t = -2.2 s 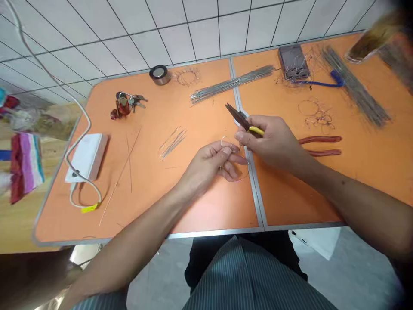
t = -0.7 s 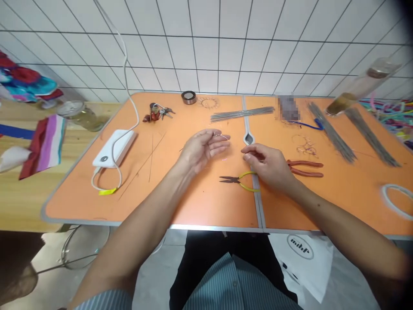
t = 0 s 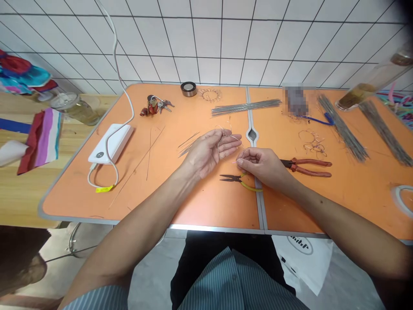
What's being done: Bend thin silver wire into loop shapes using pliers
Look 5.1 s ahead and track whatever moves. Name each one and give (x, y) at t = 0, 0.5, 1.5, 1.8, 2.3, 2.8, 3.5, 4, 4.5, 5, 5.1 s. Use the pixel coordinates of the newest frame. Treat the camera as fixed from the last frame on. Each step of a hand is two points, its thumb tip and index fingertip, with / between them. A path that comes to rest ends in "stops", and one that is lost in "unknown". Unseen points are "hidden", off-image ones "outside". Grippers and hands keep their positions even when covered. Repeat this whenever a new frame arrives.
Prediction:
looped silver wire shape: (230, 145) (230, 142) (243, 153) (244, 154) (243, 157) (243, 163) (233, 156) (236, 157) (236, 157) (221, 155) (222, 155)
short silver wire piece: hidden hidden hidden hidden hidden hidden hidden (186, 140) (190, 132) (210, 132) (215, 133)
left hand: (224, 129)/(230, 134) (232, 139)/(234, 138) (239, 153)/(244, 152) (241, 155)/(244, 155) (245, 151)/(244, 157) (252, 152)/(248, 162) (246, 143)/(243, 153) (248, 145)/(245, 155) (248, 145)/(246, 154) (232, 147)/(231, 152) (227, 147)/(221, 154)
right hand: (236, 162)/(239, 165) (239, 160)/(243, 161) (248, 151)/(247, 154) (248, 150)/(247, 152) (249, 144)/(250, 149) (199, 134)/(199, 138) (193, 134)/(196, 137) (204, 131)/(201, 134) (208, 132)/(199, 131) (241, 126)/(233, 118) (248, 129)/(243, 122)

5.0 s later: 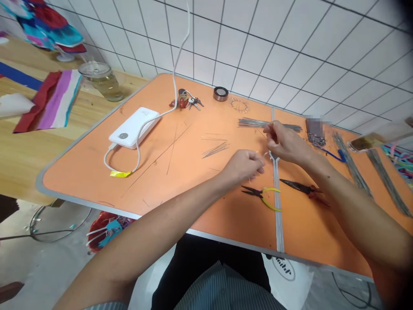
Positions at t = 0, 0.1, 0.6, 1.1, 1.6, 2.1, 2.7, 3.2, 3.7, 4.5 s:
yellow-handled pliers: (261, 195) (261, 195) (261, 195) (261, 195) (261, 204) (279, 199) (293, 174) (284, 173) (285, 173) (281, 171)
looped silver wire shape: (257, 169) (259, 170) (268, 176) stops
short silver wire piece: (240, 142) (245, 144) (278, 152) (270, 158) (245, 137) (257, 147) (273, 161) (269, 160) stops
left hand: (263, 163)/(262, 168) (255, 161)/(251, 167) (272, 155)/(268, 151) (271, 148)/(264, 151) (249, 138)/(251, 137) (265, 152)/(258, 151) (279, 159)/(270, 162) (278, 160)/(271, 164) stops
right hand: (270, 143)/(264, 134) (277, 148)/(273, 141) (286, 173)/(284, 165) (281, 178)/(272, 166) (269, 209)/(275, 206) (283, 206)/(296, 208) (287, 172)/(291, 186) (283, 174)/(278, 181) (285, 176)/(280, 182) (284, 174)/(283, 181)

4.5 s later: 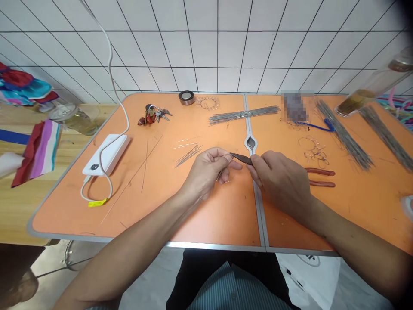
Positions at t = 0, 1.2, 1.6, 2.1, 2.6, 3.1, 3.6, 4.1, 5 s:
left hand: (237, 154)/(231, 160) (236, 155)/(235, 159) (237, 156)/(236, 161) (236, 157)/(237, 163) (234, 157)/(235, 165) (237, 155)/(236, 162) (229, 151)/(229, 152) (230, 149)/(230, 152) (232, 151)/(234, 155)
right hand: (251, 164)/(257, 171) (251, 162)/(245, 180) (249, 163)/(249, 181) (248, 165)/(252, 182) (248, 168)/(263, 180) (251, 166)/(265, 178) (249, 166)/(254, 177) (250, 166)/(252, 176) (253, 162)/(250, 170)

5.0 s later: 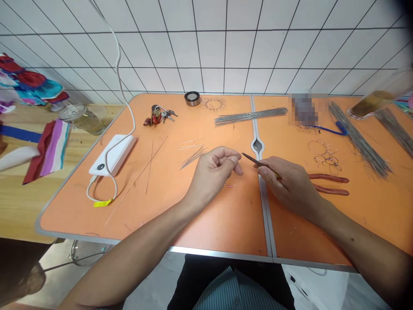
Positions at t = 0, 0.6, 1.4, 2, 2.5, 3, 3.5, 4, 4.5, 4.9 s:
yellow-handled pliers: (260, 165) (260, 167) (259, 169) (260, 167) (259, 168) (258, 169) (258, 170) (247, 193) stops
short silver wire piece: (239, 156) (239, 157) (239, 159) (240, 158) (240, 158) (238, 159) (238, 161) (225, 165) (241, 176) (258, 175)
left hand: (239, 155)/(241, 160) (241, 159)/(242, 165) (242, 159)/(241, 167) (242, 159)/(242, 165) (243, 160)/(240, 168) (240, 161)/(240, 167) (240, 162)/(240, 169) (233, 150)/(231, 153) (246, 163)/(240, 169) (241, 155)/(236, 160)
right hand: (261, 167)/(257, 175) (260, 169)/(261, 180) (259, 170)/(265, 186) (259, 167)/(260, 181) (258, 169)/(260, 182) (258, 170)/(264, 185) (259, 172)/(270, 186) (244, 199)/(249, 196) (251, 182)/(246, 191) (262, 175)/(255, 180)

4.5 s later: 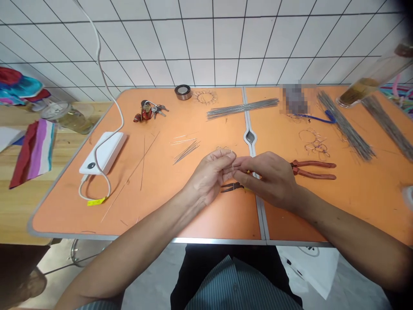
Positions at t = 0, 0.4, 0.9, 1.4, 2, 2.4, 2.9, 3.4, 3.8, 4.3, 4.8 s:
looped silver wire shape: hidden hidden (224, 162) (231, 157) (233, 156) (233, 155) (236, 160) (238, 161) stops
short silver wire piece: (233, 165) (248, 163) (254, 155) (249, 160) (244, 160) (245, 159) (250, 154) stops
left hand: (237, 153)/(232, 159) (232, 144)/(228, 150) (214, 158)/(212, 163) (222, 154)/(220, 159) (237, 149)/(235, 158) (231, 146)/(237, 155) (237, 153)/(241, 159) (239, 156)/(243, 162) (242, 158)/(241, 165) (241, 160)/(244, 165) (242, 162)/(244, 165)
right hand: (242, 171)/(239, 180) (253, 163)/(246, 168) (253, 149)/(258, 151) (248, 155)/(250, 156) (243, 163)/(248, 165) (247, 156)/(250, 158) (252, 149)/(261, 151) stops

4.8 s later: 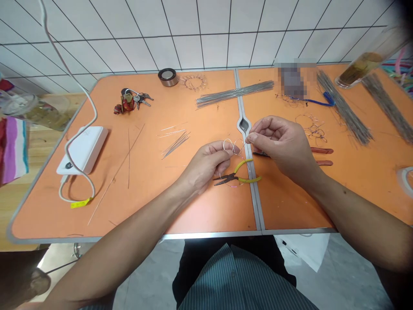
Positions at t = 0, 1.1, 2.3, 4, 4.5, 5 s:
red-handled pliers: (319, 156) (319, 156) (319, 156) (291, 154) (302, 154) (326, 189)
looped silver wire shape: (230, 154) (236, 172) (242, 174) (222, 149) (211, 132) (201, 69)
left hand: (235, 152)/(238, 155) (237, 160)/(241, 152) (235, 156)/(237, 154) (208, 119)/(203, 128) (184, 96)/(183, 109) outside/(153, 29)
right hand: (245, 137)/(252, 136) (239, 146)/(248, 144) (241, 147)/(243, 147) (283, 160)/(279, 149) (298, 159)/(304, 163) (308, 207)/(283, 178)

